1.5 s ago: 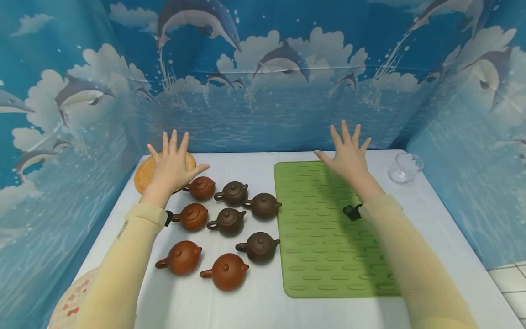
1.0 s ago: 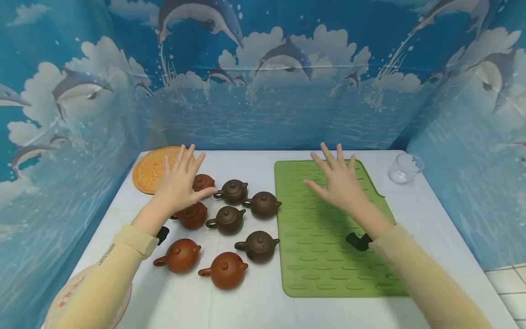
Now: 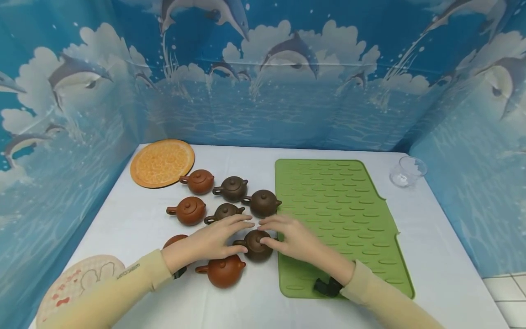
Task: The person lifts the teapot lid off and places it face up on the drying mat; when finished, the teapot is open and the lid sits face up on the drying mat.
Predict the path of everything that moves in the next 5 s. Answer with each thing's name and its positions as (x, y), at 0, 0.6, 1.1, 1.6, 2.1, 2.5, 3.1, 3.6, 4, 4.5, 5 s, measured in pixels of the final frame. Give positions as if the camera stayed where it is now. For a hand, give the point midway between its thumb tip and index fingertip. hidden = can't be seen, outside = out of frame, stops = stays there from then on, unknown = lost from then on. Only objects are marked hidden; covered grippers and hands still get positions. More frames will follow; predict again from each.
dark brown teapot lid: (257, 240) (258, 240) (280, 237) (305, 256) (306, 263) (305, 263) stops
dark brown teapot lid: (263, 198) (263, 198) (263, 198) (263, 198) (263, 198) (263, 198) (263, 198) (263, 198) (263, 197) (263, 197) (289, 201)
left hand: (259, 237) (260, 239) (261, 239) (261, 239) (261, 239) (261, 239) (262, 208) (260, 193) stops
right hand: (267, 236) (264, 239) (291, 234) (313, 249) (311, 259) (311, 258) (304, 218) (274, 193) (269, 195) (270, 196) (300, 197)

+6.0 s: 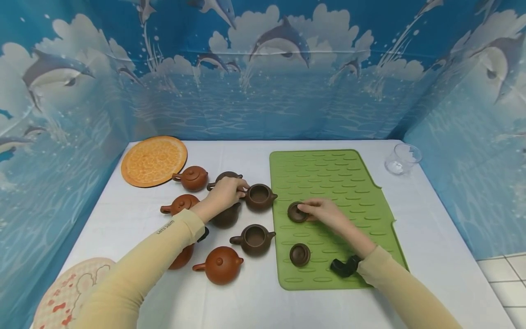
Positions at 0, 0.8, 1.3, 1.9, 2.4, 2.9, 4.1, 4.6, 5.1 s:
small dark brown teapot lid: (228, 175) (228, 175) (228, 175) (228, 175) (226, 179) (227, 179) (297, 184) stops
left hand: (255, 192) (253, 188) (238, 170) (224, 179) stops
right hand: (306, 205) (308, 201) (295, 180) (240, 173) (233, 178) (234, 177) (307, 180) stops

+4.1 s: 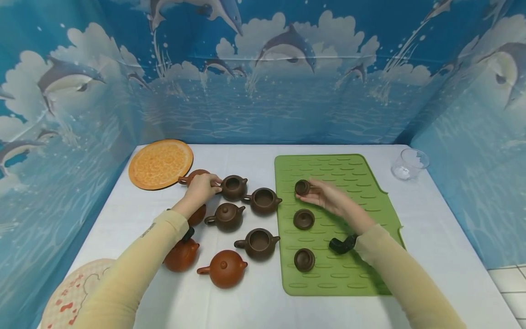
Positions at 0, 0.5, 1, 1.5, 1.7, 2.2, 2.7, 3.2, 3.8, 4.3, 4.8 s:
dark brown teapot lid: (226, 212) (226, 212) (226, 212) (226, 212) (226, 212) (226, 212) (226, 212) (225, 211) (249, 199) (318, 188) (326, 201)
left hand: (230, 186) (229, 186) (229, 186) (228, 180) (224, 179) (215, 204) (219, 217) stops
right hand: (312, 184) (311, 184) (309, 184) (312, 178) (309, 173) (259, 187) (232, 208) (231, 212) (260, 195) (325, 184) (335, 193)

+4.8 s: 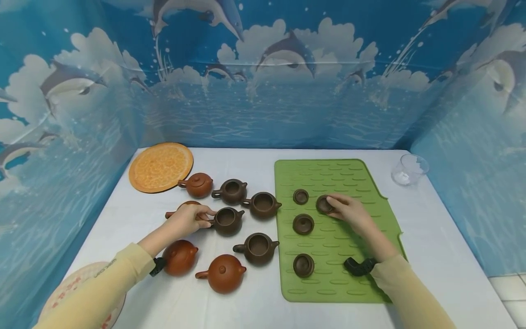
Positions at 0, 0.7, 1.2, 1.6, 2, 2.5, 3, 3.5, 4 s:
red clay teapot lid: (224, 270) (224, 270) (224, 270) (224, 270) (224, 270) (224, 270) (223, 268) (245, 258) (311, 240)
left hand: (221, 220) (221, 219) (207, 219) (204, 246) (212, 269) (217, 271) stops
right hand: (335, 197) (334, 198) (330, 192) (290, 201) (245, 252) (228, 273) (228, 270) (254, 253) (319, 235)

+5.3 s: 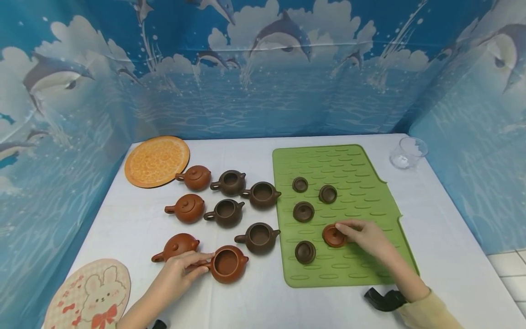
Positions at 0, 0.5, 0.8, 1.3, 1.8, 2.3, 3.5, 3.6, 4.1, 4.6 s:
red clay teapot lid: (178, 245) (178, 245) (178, 245) (178, 245) (178, 245) (179, 247) (264, 188) (286, 182) (346, 172) (349, 179)
left hand: (220, 263) (205, 248) (181, 238) (171, 246) (175, 251) stops
right hand: (343, 225) (334, 206) (284, 201) (198, 229) (179, 246) (182, 251) (273, 185) (293, 179) (357, 162) (359, 171)

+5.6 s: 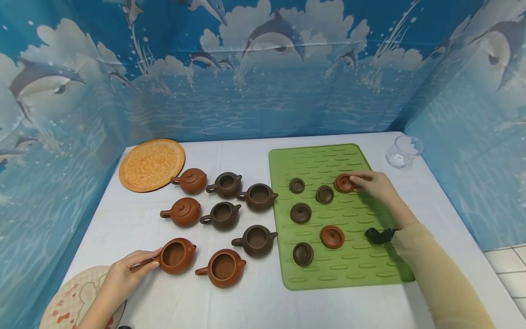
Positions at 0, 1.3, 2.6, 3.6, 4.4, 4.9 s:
red clay teapot lid: (183, 207) (183, 207) (184, 208) (254, 194) (360, 205) (363, 215)
left hand: (168, 257) (170, 199) (181, 210) stops
right hand: (357, 175) (283, 156) (189, 211) (261, 191) (370, 198) (369, 208)

